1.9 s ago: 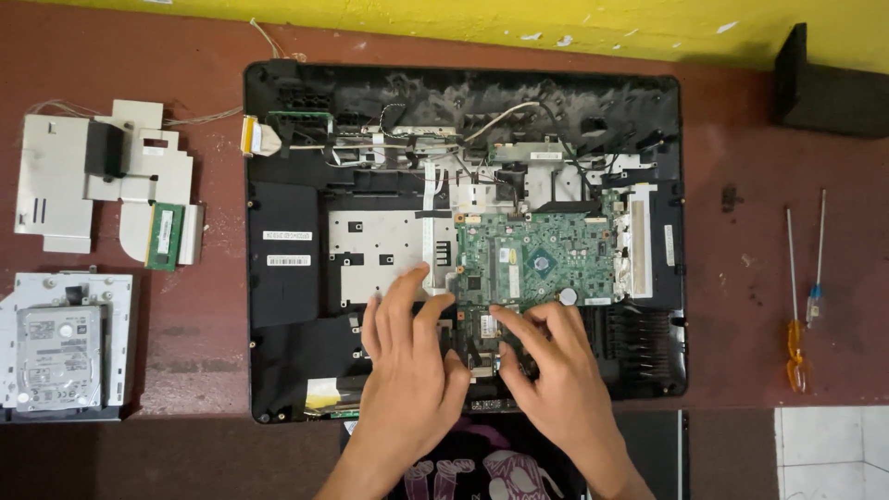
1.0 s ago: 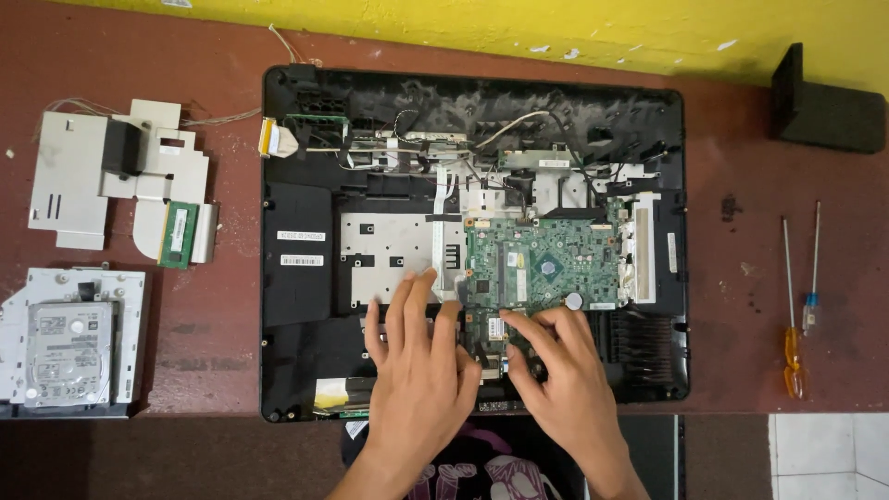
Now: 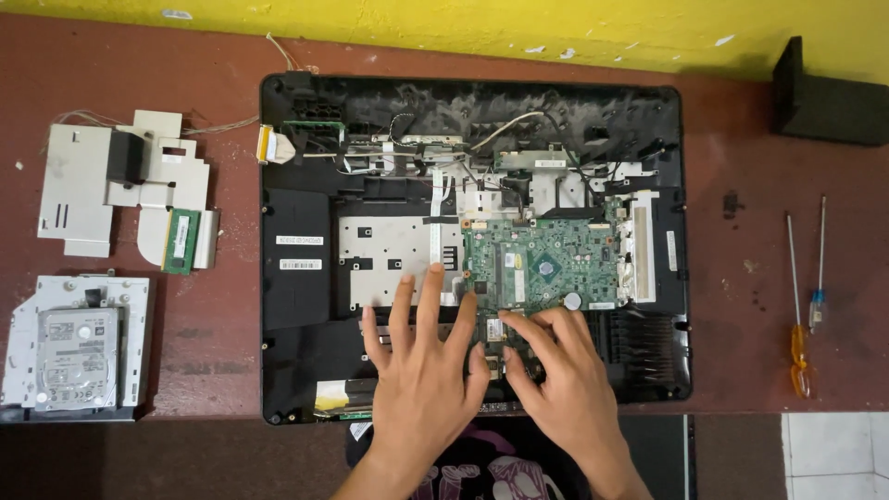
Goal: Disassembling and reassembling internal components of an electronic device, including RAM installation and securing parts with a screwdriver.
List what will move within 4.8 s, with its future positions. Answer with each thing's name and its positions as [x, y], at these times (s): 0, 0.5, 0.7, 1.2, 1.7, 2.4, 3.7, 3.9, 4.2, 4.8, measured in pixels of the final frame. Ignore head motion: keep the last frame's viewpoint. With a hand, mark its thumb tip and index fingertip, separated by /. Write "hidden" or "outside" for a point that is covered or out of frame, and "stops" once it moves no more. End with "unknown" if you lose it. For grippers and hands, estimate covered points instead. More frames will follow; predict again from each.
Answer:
green RAM module with white label: [182, 240] [182, 240] [182, 240] [182, 240] [182, 240] [182, 240] [171, 241] [172, 240] [181, 244] [316, 323]
left hand: [477, 346]/[472, 301] [475, 341]/[472, 308] [474, 339]/[474, 303] [471, 351]/[480, 310] [434, 358]/[451, 357] [426, 365]/[439, 368] [187, 264]/[150, 264] [179, 265]/[159, 261] [185, 270]/[163, 255] [320, 346]/[290, 327]
right hand: [509, 349]/[504, 315] [507, 350]/[505, 315] [506, 349]/[505, 316] [582, 396]/[572, 374] [601, 387]/[601, 371] [504, 367]/[496, 323] [510, 363]/[501, 323] [503, 363]/[494, 324] [500, 363]/[497, 325] [454, 377]/[454, 328]

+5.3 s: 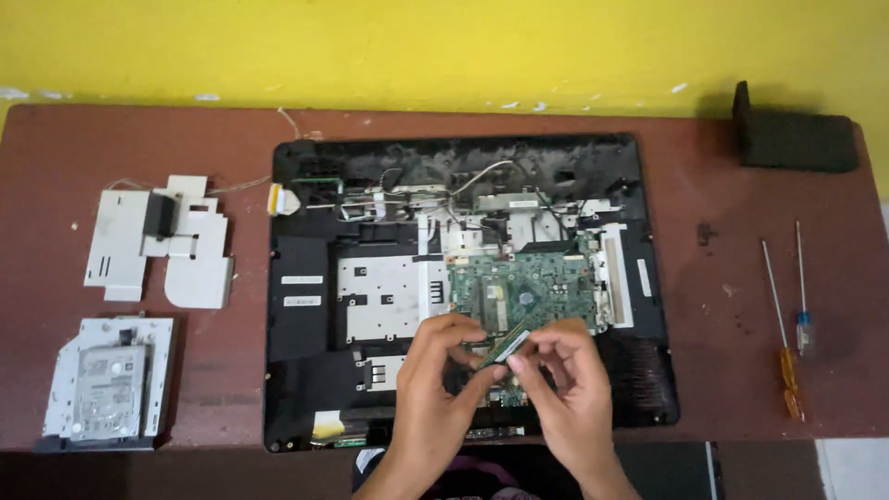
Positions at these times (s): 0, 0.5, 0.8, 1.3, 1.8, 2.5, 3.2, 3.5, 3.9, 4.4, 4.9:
green RAM module with white label: [506, 346] [568, 321] [563, 322] [562, 322] [558, 323] [513, 298] [501, 299] stops
left hand: [499, 367]/[487, 334] [539, 346]/[510, 295] [530, 352]/[525, 298] [527, 347]/[513, 303] [493, 344]/[494, 304] [481, 350]/[479, 313] stops
right hand: [519, 359]/[528, 343] [582, 326]/[604, 308] [577, 329]/[599, 309] [575, 327]/[599, 307] [570, 325]/[593, 303] [516, 289]/[526, 270] [508, 301]/[508, 272] [507, 300]/[506, 272] [503, 301]/[505, 273] [500, 303]/[507, 277] [504, 305]/[519, 272]

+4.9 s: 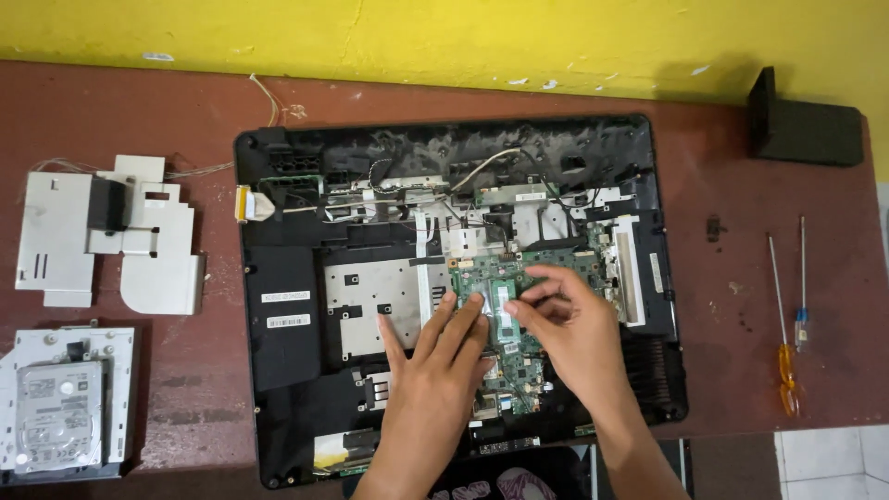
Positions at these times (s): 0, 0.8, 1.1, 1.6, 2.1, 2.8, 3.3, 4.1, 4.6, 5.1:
left hand: [490, 366]/[486, 326] [489, 366]/[488, 322] [489, 366]/[487, 321] [491, 365]/[488, 320] [487, 367]/[496, 317] [490, 359]/[499, 315] stops
right hand: [509, 311]/[524, 274] [509, 349]/[509, 309] [542, 345]/[510, 306] [548, 347]/[514, 320] [566, 370]/[533, 337] [570, 374]/[544, 343] [564, 375]/[542, 344] [535, 351]/[504, 305] stops

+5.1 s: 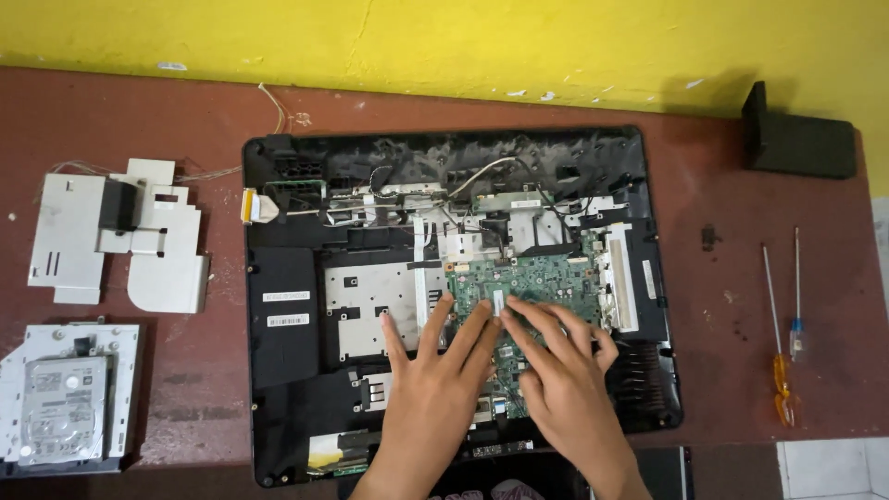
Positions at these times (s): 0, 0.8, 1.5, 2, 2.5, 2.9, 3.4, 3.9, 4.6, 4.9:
left hand: [487, 368]/[499, 317] [483, 368]/[497, 321] [473, 363]/[497, 328] [470, 364]/[493, 332] [477, 363]/[495, 331] [482, 364]/[496, 333] [485, 365]/[494, 333] [486, 368]/[493, 329] [484, 367]/[494, 331] [466, 363]/[492, 336]
right hand: [535, 361]/[502, 315] [536, 363]/[502, 317] [537, 360]/[503, 325] [526, 356]/[498, 321] [531, 350]/[509, 338] [521, 351]/[507, 342] [524, 344]/[505, 332] [526, 343]/[503, 325] [553, 357]/[512, 319] [540, 362]/[509, 333]

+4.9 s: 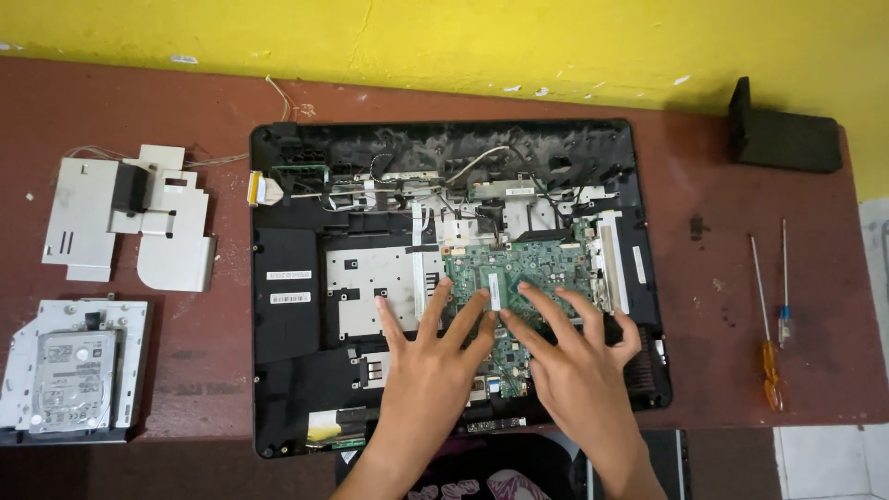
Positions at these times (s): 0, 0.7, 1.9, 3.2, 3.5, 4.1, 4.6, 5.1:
left hand: [464, 349]/[489, 321] [469, 348]/[486, 329] [376, 369]/[368, 358] [219, 385]/[226, 374] [244, 371]/[245, 361] [258, 363]/[258, 348] stops
right hand: [537, 348]/[506, 319] [531, 346]/[505, 324] [510, 428]/[527, 382] [495, 434]/[514, 387] [493, 433]/[514, 385] [495, 430]/[511, 383] [494, 434]/[510, 388] [481, 442]/[499, 386]

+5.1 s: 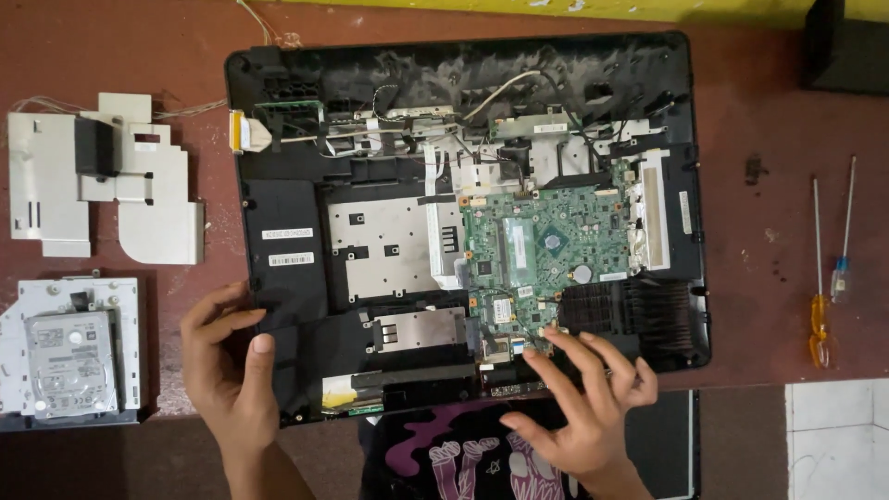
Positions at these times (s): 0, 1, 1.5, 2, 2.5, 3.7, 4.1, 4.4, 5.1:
left hand: [259, 333]/[257, 314] [259, 332]/[251, 310] [261, 332]/[254, 310] [258, 333]/[251, 310] [258, 332]/[251, 311] [237, 347]/[247, 329] [211, 360]/[234, 336] [208, 364]/[228, 339] [185, 369]/[206, 345]
right hand: [508, 414]/[525, 353] [492, 337]/[507, 256] [502, 326]/[506, 260] [509, 328]/[509, 262] [523, 312]/[538, 250] [512, 307]/[511, 264] [542, 305]/[516, 252] [460, 279]/[460, 228] [80, 210]/[22, 145]

